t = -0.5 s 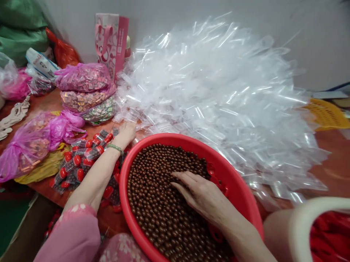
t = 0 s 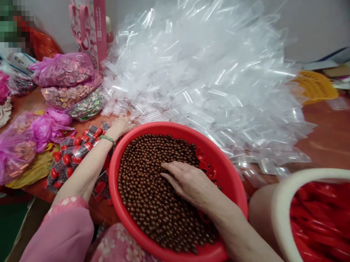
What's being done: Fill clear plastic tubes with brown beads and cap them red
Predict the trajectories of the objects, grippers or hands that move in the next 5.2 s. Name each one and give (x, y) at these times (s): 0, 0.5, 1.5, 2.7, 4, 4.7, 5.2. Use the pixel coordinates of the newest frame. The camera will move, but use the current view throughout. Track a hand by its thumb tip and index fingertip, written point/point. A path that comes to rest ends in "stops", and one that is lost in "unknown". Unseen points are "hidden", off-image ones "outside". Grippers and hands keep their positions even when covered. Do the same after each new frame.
clear plastic tube: hidden hidden hidden (148, 144) hidden (158, 169) (159, 180)
clear plastic tube: hidden hidden hidden (140, 125) (164, 149) stops
clear plastic tube: hidden hidden hidden (136, 127) (158, 154) stops
right hand: (164, 173)/(160, 169) (165, 175)/(161, 170) (164, 174)/(161, 169) (147, 149)/(148, 133) (172, 173)/(168, 177) (161, 180)/(150, 170) (167, 193)/(164, 176)

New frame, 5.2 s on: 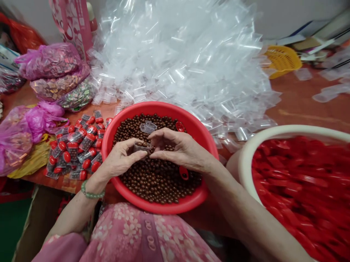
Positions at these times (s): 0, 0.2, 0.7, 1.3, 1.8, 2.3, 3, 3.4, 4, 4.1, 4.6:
clear plastic tube: (143, 148) (142, 151) (138, 149) (139, 152) (136, 155) (132, 153) (130, 152) (129, 152) (130, 153) (131, 153) (134, 154)
red plastic cap: (184, 172) (184, 172) (184, 172) (182, 168) (166, 153) (140, 157) (147, 143) (126, 138) (125, 139) (126, 141) (129, 147)
left hand: (149, 153)/(150, 149) (150, 157)/(152, 151) (146, 157)/(145, 152) (148, 159)/(147, 153) (146, 165)/(144, 152) (145, 164)/(141, 151) (132, 160)/(140, 146) (128, 151)/(137, 147) (131, 151)/(137, 149) (134, 151)/(139, 150) (138, 154)/(140, 155)
right hand: (149, 155)/(148, 144) (146, 159)/(141, 147) (142, 155)/(150, 150) (181, 156)/(184, 153) (170, 137)/(172, 134) (150, 149)/(144, 139) (152, 142)/(153, 136) (132, 135)/(128, 130) (128, 137)/(126, 134) (129, 139)/(126, 136) (136, 150)/(130, 143)

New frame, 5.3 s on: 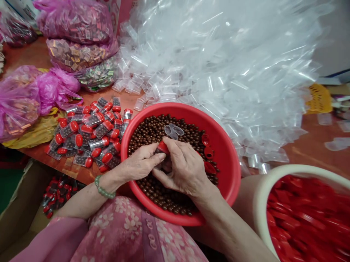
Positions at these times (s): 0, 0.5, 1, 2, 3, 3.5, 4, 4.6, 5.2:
clear plastic tube: (177, 130) (177, 130) (177, 130) hidden (171, 129) (165, 139) (158, 152) (167, 152) (165, 156)
red plastic cap: (163, 148) (166, 144) (158, 143) (168, 142) hidden hidden hidden hidden hidden
left hand: (170, 156)/(170, 159) (176, 153)/(178, 153) (165, 146)/(175, 149) (179, 157)/(177, 131) (122, 120)/(123, 109) (143, 145)/(148, 135) (152, 147)/(159, 135) (170, 161)/(172, 149) (167, 164)/(177, 147)
right hand: (154, 163)/(161, 137) (155, 161)/(164, 137) (151, 161)/(157, 138) (159, 165)/(165, 137) (169, 134)/(168, 128) (161, 145)/(159, 147) (157, 163)/(152, 148) (174, 162)/(167, 145) (174, 166)/(165, 154)

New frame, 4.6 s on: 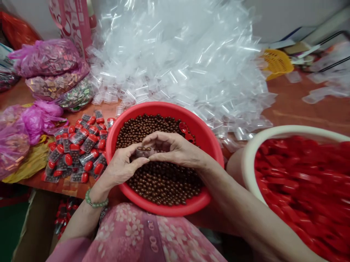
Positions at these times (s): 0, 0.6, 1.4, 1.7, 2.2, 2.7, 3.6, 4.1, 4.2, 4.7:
clear plastic tube: (144, 152) (141, 156) (142, 154) (149, 152) (141, 151) (142, 152) (137, 152) (143, 152) (142, 153) (144, 155)
red plastic cap: hidden hidden (188, 148) (179, 141) (171, 154) (159, 157) (148, 166) (158, 142) (154, 140) (151, 144)
left hand: (149, 160)/(151, 148) (146, 163)/(152, 145) (152, 162)/(151, 153) (157, 160)/(157, 151) (152, 167)/(148, 147) (156, 167)/(151, 149) (152, 163)/(145, 149) (147, 159)/(152, 152) (146, 160)/(152, 151) (151, 161)/(155, 157)
right hand: (149, 160)/(143, 146) (149, 163)/(139, 155) (196, 140)/(194, 131) (181, 144)/(179, 143) (175, 143)/(181, 138) (160, 154)/(168, 152) (151, 163)/(139, 155) (157, 148)/(156, 137) (155, 144)/(156, 136) (153, 147)/(153, 138)

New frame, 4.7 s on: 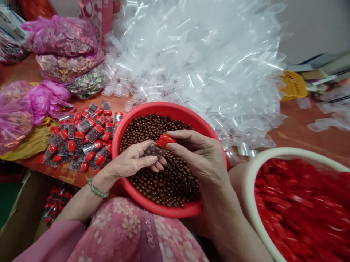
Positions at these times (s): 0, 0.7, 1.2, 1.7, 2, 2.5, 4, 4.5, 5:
clear plastic tube: (154, 151) (152, 149) (149, 151) (148, 148) (147, 146) (146, 146) (144, 152) (139, 164) hidden
red plastic cap: (166, 141) (169, 143) (159, 135) (151, 138) (148, 137) (148, 138) (139, 138) (135, 152) hidden
left hand: (163, 158)/(164, 155) (159, 157)/(161, 154) (152, 165)/(162, 146) (157, 155)/(161, 151) (156, 152)/(157, 150) (154, 152)/(156, 150) (148, 138)/(154, 149) (135, 145)/(136, 154) unknown
right hand: (166, 145)/(167, 136) (170, 148)/(168, 140) (161, 138)/(160, 129) (152, 139)/(152, 134) (150, 138)/(151, 133) (150, 138)/(153, 135) (139, 157)/(139, 135) (130, 166)/(127, 147) (166, 150)/(163, 138)

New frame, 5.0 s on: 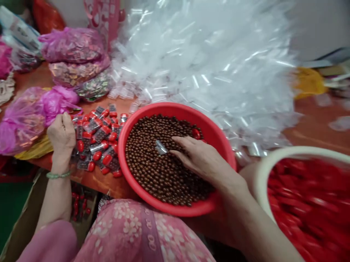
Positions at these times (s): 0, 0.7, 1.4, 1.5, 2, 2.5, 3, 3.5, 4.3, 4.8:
clear plastic tube: (161, 147) (161, 147) (152, 147) (154, 146) (166, 147) (152, 145) (159, 135) (156, 138) (156, 137) (162, 131)
red plastic cap: hidden (202, 138) (202, 138) (202, 138) (202, 138) (202, 138) (202, 138) (202, 138) (199, 134) (198, 131)
right hand: (173, 149)/(169, 138) (164, 151)/(162, 150) (152, 155)/(145, 147) (153, 154)/(147, 144) (164, 149)/(167, 147) (157, 152)/(150, 147) (154, 144)/(152, 133) (158, 146)/(152, 138) (176, 139)/(173, 127) (202, 137)/(201, 136)

